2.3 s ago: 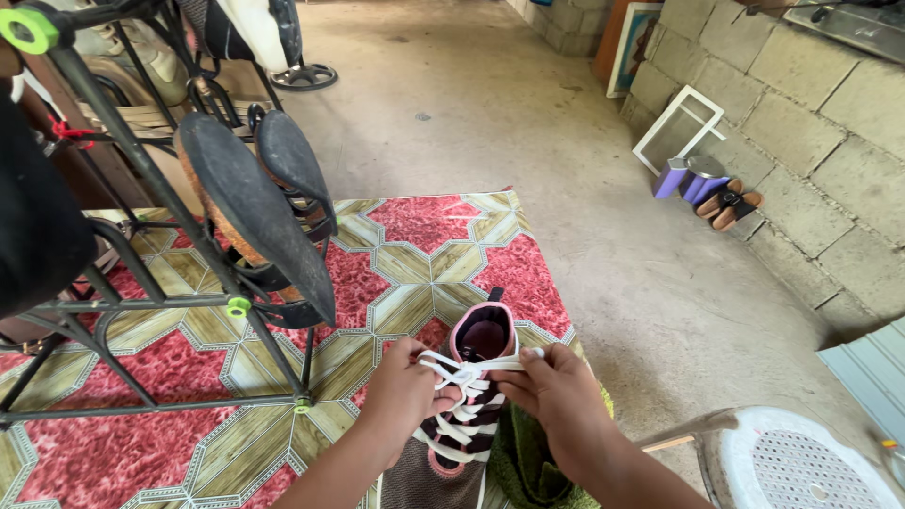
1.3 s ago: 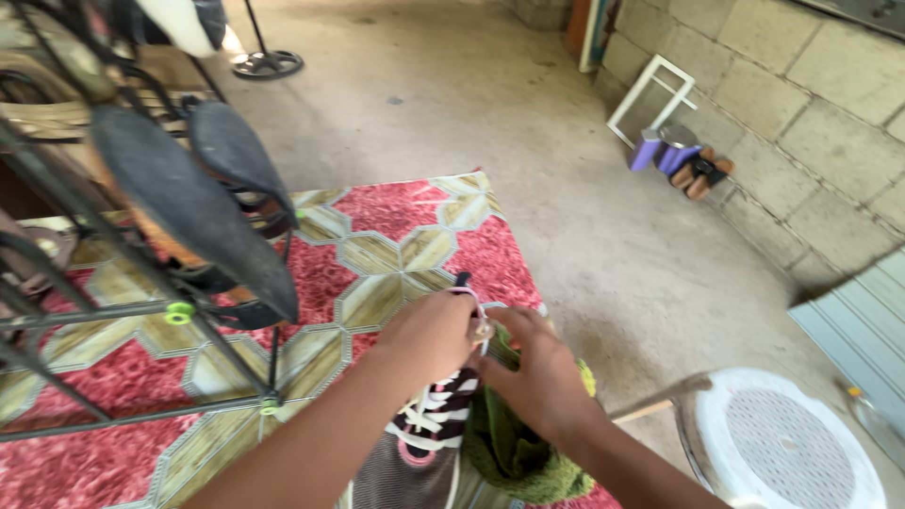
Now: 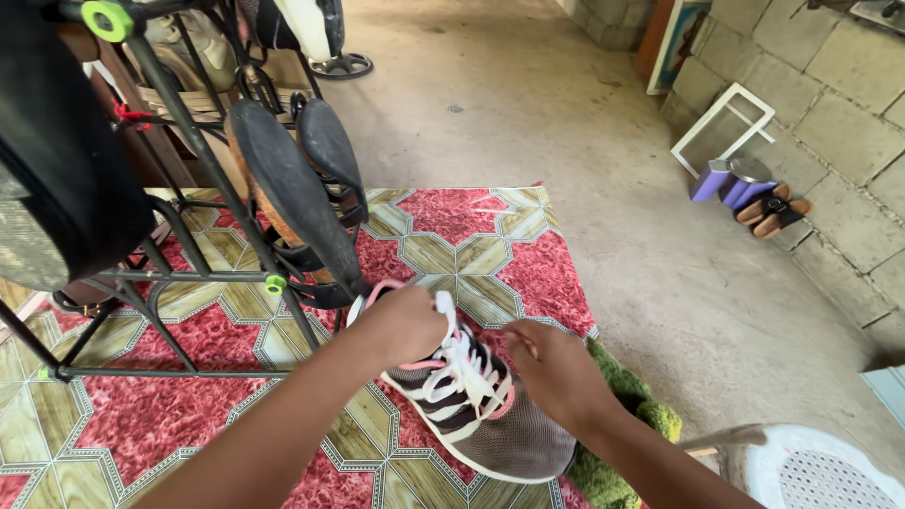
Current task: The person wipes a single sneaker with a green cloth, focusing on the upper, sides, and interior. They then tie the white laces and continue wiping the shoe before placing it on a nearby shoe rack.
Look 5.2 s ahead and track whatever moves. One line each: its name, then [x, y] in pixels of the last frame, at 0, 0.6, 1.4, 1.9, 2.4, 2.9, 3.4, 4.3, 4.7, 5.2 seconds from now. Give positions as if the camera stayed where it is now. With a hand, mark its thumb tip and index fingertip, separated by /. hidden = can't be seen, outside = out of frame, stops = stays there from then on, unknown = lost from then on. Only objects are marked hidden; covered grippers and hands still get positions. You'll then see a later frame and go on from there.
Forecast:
gray and pink sneaker with white laces: [464, 389] [450, 386] [454, 392] [475, 384] [471, 380] [491, 326] [516, 270] [475, 285] [473, 300] [487, 284]
green cloth: [622, 431] [595, 439] [532, 383] [544, 389] [542, 406] [553, 344] [541, 323] [578, 336] [559, 363] [557, 353]
left hand: [437, 324]/[431, 338] [420, 315]/[419, 326] [427, 372]/[435, 355] [443, 352]/[454, 353] [455, 344]/[472, 348] [452, 290]/[487, 296] [478, 238]/[496, 251] [507, 304]/[522, 321] [523, 324]/[535, 318] [526, 311]/[535, 317]
right hand: [509, 345]/[509, 341] [587, 412]/[560, 397] [540, 312]/[549, 290] [444, 398]/[459, 328] [485, 340]/[480, 327] [470, 326]/[463, 284] [483, 266]/[471, 223] [593, 245]/[584, 206] [542, 274]/[522, 261] [527, 273]/[510, 251]

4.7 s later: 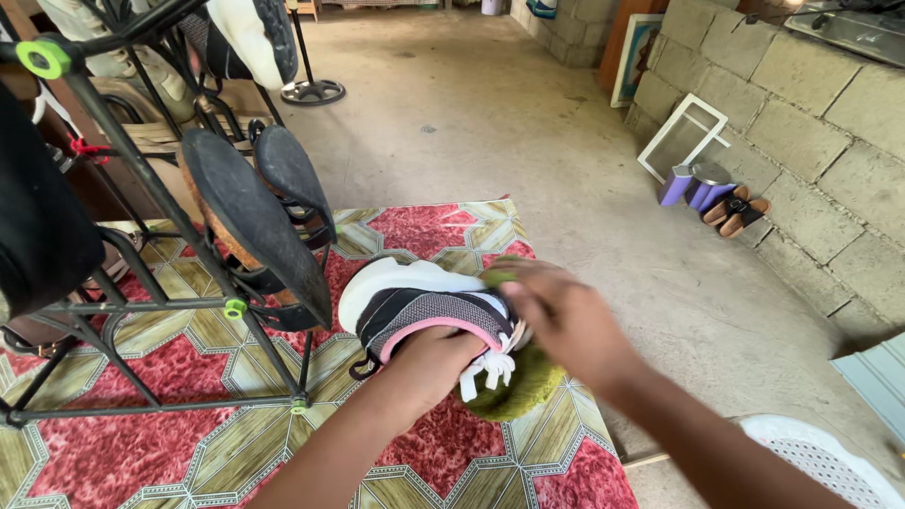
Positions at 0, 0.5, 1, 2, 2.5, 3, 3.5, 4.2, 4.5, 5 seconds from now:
gray and pink sneaker with white laces: [441, 314] [455, 297] [457, 285] [508, 276] [481, 270] [486, 277] [502, 299] [492, 302] [500, 285] [513, 270]
green cloth: [516, 368] [510, 359] [512, 353] [548, 349] [508, 345] [526, 363] [540, 382] [543, 369] [547, 361] [549, 359]
left hand: [490, 334]/[504, 328] [493, 321]/[504, 327] [499, 305]/[512, 316] [482, 259]/[498, 255] [434, 260]/[454, 252] [428, 264]/[428, 253] [462, 269]/[480, 253] [467, 265]/[468, 260] [458, 253]/[468, 258] [445, 249]/[465, 246]
right hand: [502, 284]/[484, 273] [486, 284]/[470, 263] [483, 259]/[471, 253] [596, 228]/[619, 209] [501, 287]/[505, 236] [555, 264]/[499, 273] [562, 267]/[494, 285] [538, 247]/[485, 281] [552, 236]/[499, 263] [561, 225]/[508, 251]

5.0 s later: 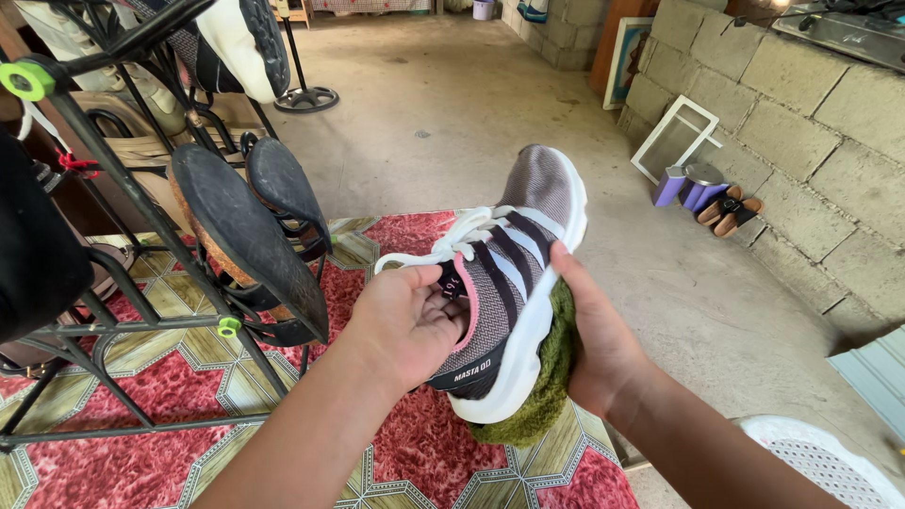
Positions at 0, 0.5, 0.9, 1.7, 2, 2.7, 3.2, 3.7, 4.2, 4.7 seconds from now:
gray and pink sneaker with white laces: [506, 283] [507, 264] [502, 261] [491, 277] [475, 273] [492, 316] [484, 325] [467, 322] [488, 329] [479, 328]
green cloth: [546, 375] [550, 359] [545, 359] [541, 361] [546, 345] [520, 245] [502, 266] [524, 353] [545, 319] [538, 370]
left hand: [437, 263]/[457, 259] [486, 231]/[496, 235] [460, 197]/[457, 207] [499, 236]/[496, 258] [485, 238]/[496, 240] [479, 251]/[500, 270] [458, 255]/[486, 270] [424, 260]/[457, 279] [451, 254]/[485, 271] [448, 268]/[474, 271]
right hand: [554, 237]/[501, 264] [562, 207]/[499, 229] [554, 203]/[492, 226] [545, 215]/[488, 248] [570, 196]/[525, 241] [497, 234]/[511, 262] [480, 251]/[500, 291] [495, 320]/[507, 322] [514, 252]/[519, 276] [508, 315]/[531, 339]

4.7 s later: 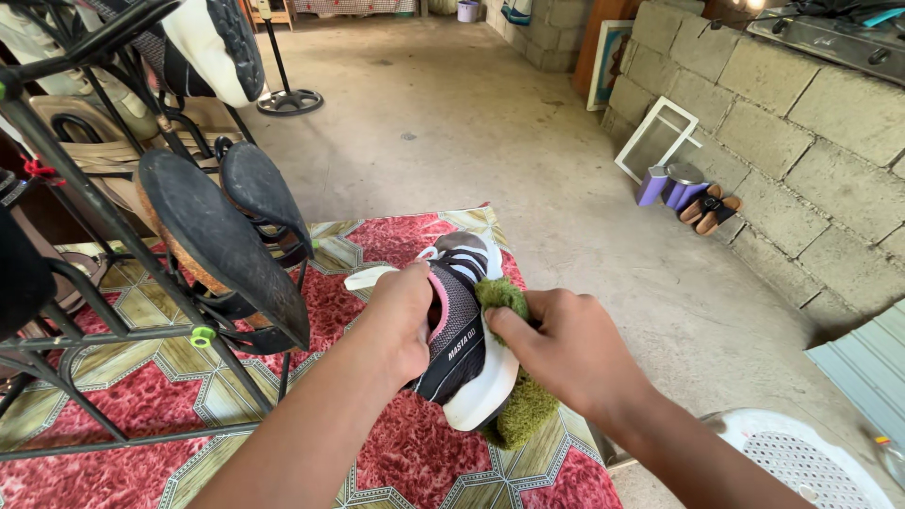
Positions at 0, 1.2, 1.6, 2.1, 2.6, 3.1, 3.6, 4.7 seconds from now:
gray and pink sneaker with white laces: [464, 328] [462, 296] [481, 318] [462, 298] [475, 307] [491, 303] [504, 305] [481, 300]
green cloth: [520, 368] [470, 336] [528, 314] [460, 322] [512, 378] [535, 362] [528, 359] [512, 333]
left hand: [432, 268]/[458, 271] [442, 270]/[464, 270] [447, 256]/[477, 265] [438, 264]/[466, 273] [419, 255]/[434, 255] [500, 255]/[506, 271] [482, 213]/[499, 238] [470, 192]/[516, 221]
right hand: [490, 314]/[514, 338] [458, 329]/[488, 351] [514, 228]/[522, 261] [444, 319]/[442, 310] [519, 273]/[524, 289] [527, 253]/[522, 257] [489, 212]/[498, 231] [505, 228]/[504, 212]

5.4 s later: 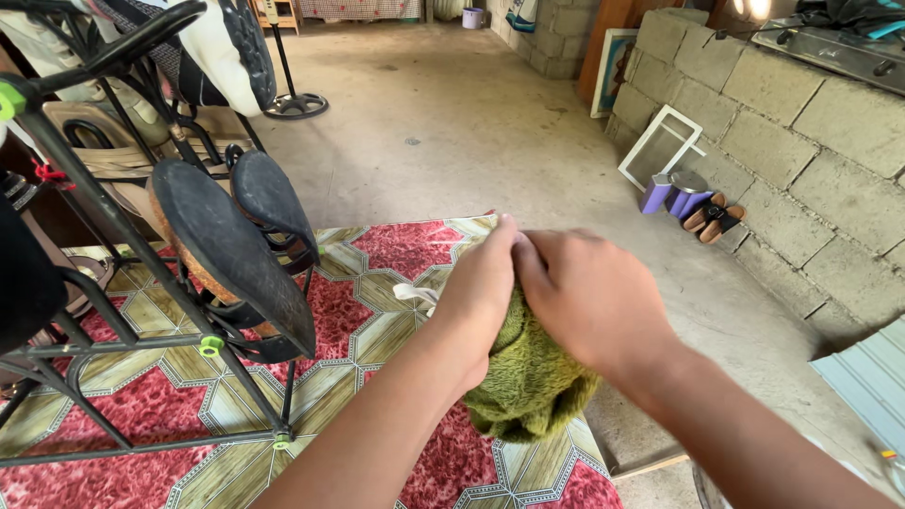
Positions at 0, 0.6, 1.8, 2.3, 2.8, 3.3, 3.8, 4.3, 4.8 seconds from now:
gray and pink sneaker with white laces: [495, 311] [496, 311] [466, 333] [467, 325] [459, 334] [467, 338] [472, 344] [474, 340] [477, 338]
green cloth: [529, 365] [531, 374] [524, 329] [580, 293] [516, 332] [521, 341] [527, 343] [533, 342] [537, 348]
left hand: [504, 220]/[516, 241] [496, 218]/[523, 238] [465, 230]/[474, 226] [458, 225]/[468, 225] [448, 228]/[459, 229] [465, 234]/[477, 232] [482, 239]/[496, 235] [487, 244]/[506, 239] [487, 243]/[508, 240]
right hand: [522, 244]/[526, 254] [511, 246]/[514, 246] [502, 233]/[484, 218] [622, 157]/[654, 120] [523, 184]/[499, 207] [495, 218]/[484, 247] [508, 234]/[492, 247] [518, 248]/[493, 255] [528, 254]/[496, 255]

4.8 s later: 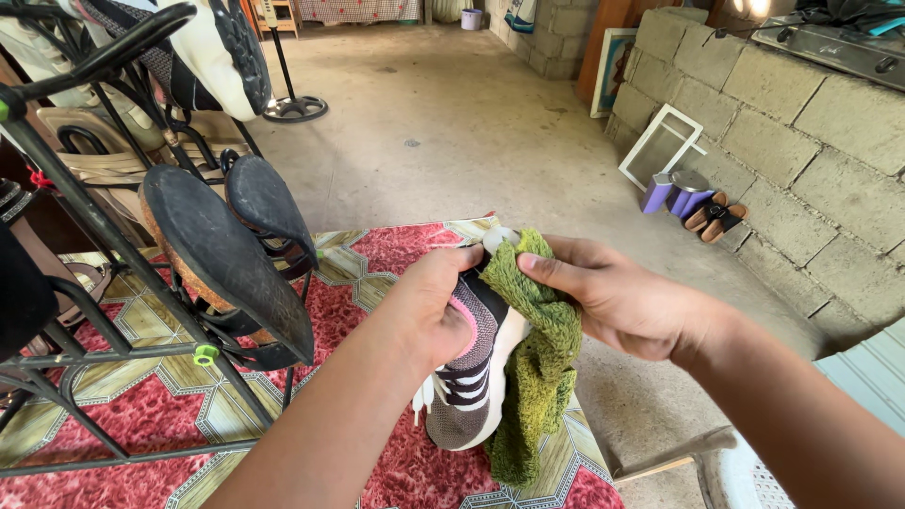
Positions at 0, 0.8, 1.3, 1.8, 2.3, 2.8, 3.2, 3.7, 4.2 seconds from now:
gray and pink sneaker with white laces: [475, 344] [453, 335] [459, 358] [460, 358] [461, 353] [462, 354] [452, 346] stops
green cloth: [536, 353] [517, 353] [523, 341] [522, 345] [524, 345] [532, 353] [530, 359] stops
left hand: [484, 246]/[505, 243] [438, 235]/[460, 234] [465, 258]/[486, 251] [469, 248]/[479, 244] [470, 252]/[487, 243] [459, 265]/[447, 299] [456, 264]/[487, 232] [453, 283]/[490, 235] [464, 291]/[490, 233]
right hand: [526, 257]/[493, 259] [492, 276]/[492, 248] [464, 229]/[478, 234] [485, 233]/[505, 258] [489, 239]/[489, 256] [512, 249]/[517, 256] [498, 260]/[511, 259] [490, 256]/[499, 261] [480, 261]/[487, 267]

